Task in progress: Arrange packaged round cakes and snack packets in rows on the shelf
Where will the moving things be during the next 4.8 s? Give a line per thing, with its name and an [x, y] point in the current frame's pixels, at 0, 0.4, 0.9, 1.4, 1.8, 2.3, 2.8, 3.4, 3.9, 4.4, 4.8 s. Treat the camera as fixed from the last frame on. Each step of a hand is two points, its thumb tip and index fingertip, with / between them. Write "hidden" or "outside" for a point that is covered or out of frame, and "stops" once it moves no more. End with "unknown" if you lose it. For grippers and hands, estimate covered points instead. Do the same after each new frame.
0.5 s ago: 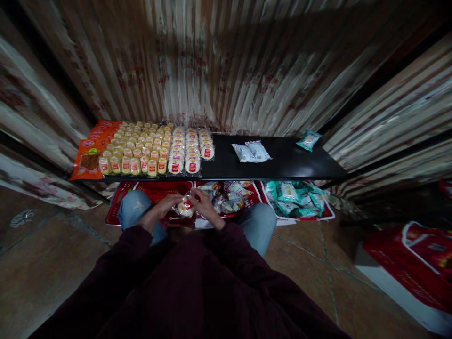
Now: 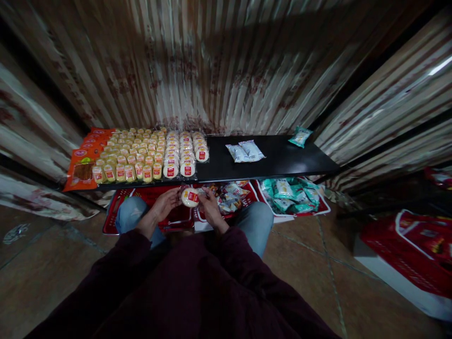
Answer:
round white cake in clear wrapper with red label: [190, 197] [189, 196] [192, 190] [200, 184] [201, 178] [195, 180] [198, 181] [208, 177] [209, 177] [208, 169] [208, 164]
left hand: [178, 192]/[181, 190] [184, 196]/[183, 194] [187, 184]/[187, 184] [194, 181]/[191, 178] [194, 177]/[196, 175] [191, 180]/[191, 177] [192, 180]/[194, 177] [204, 183]/[204, 179] [204, 184]/[202, 177] [207, 176]/[204, 167] [208, 171]/[206, 163]

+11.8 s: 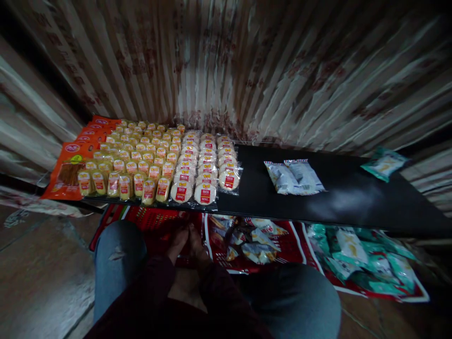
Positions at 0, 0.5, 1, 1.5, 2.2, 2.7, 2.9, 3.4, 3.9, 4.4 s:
round white cake in clear wrapper with red label: hidden [186, 232] [191, 233] [186, 238] [191, 241] [204, 251] [209, 256] [218, 237] [232, 230] [243, 231]
left hand: [192, 222]/[192, 223] [183, 239]/[185, 233] [184, 237]/[184, 231] [181, 235]/[185, 229] [186, 245]/[184, 240] [194, 246]/[195, 239] [200, 251]/[198, 244] [210, 242]/[206, 237] [227, 236]/[221, 230] [230, 234]/[229, 225]

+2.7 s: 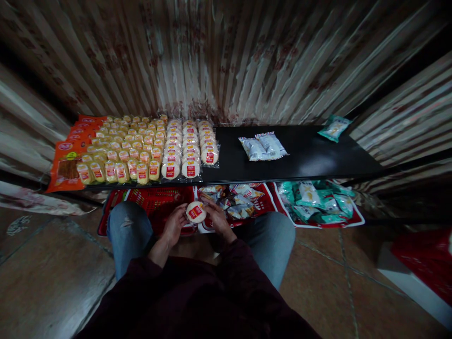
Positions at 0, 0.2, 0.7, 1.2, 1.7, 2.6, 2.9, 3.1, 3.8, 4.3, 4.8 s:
round white cake in clear wrapper with red label: [196, 212] [199, 213] [204, 198] [214, 189] [222, 189] [220, 188] [214, 190] [212, 191] [221, 190] [221, 189] [218, 181]
left hand: [186, 208]/[187, 205] [191, 210]/[190, 208] [198, 202]/[195, 199] [208, 192]/[205, 190] [213, 193]/[211, 186] [219, 194]/[219, 190] [215, 195]/[216, 192] [208, 193]/[213, 193] [211, 193]/[215, 191] [213, 195]/[213, 190] [210, 191]/[212, 183]
right hand: [202, 206]/[201, 199] [204, 202]/[202, 196] [215, 199]/[214, 193] [221, 195]/[219, 190] [227, 193]/[225, 191] [217, 200]/[221, 187] [212, 205]/[215, 192] [218, 204]/[216, 194] [221, 202]/[220, 193] [227, 196]/[223, 192] [223, 188]/[224, 181]

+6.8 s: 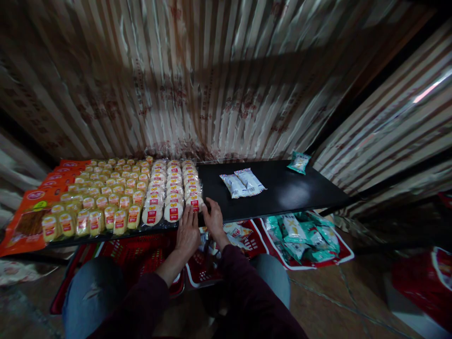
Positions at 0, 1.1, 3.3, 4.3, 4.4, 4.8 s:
left hand: [195, 227]/[198, 211] [196, 205]/[195, 190] [184, 174]/[180, 169] [183, 174]/[179, 169] [183, 174]/[179, 168] [182, 192]/[180, 181]
right hand: [204, 204]/[205, 198] [203, 182]/[203, 179] [201, 160]/[197, 161] unknown

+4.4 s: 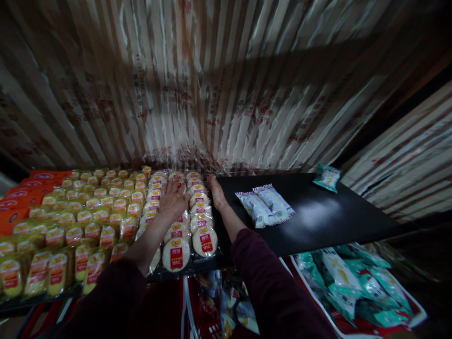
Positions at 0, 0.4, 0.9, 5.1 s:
left hand: [189, 192]/[183, 184] [189, 222]/[185, 204] [191, 240]/[188, 220] unknown
right hand: [215, 177]/[209, 175] [223, 201]/[216, 193] [213, 207]/[208, 198] [156, 310]/[155, 310]

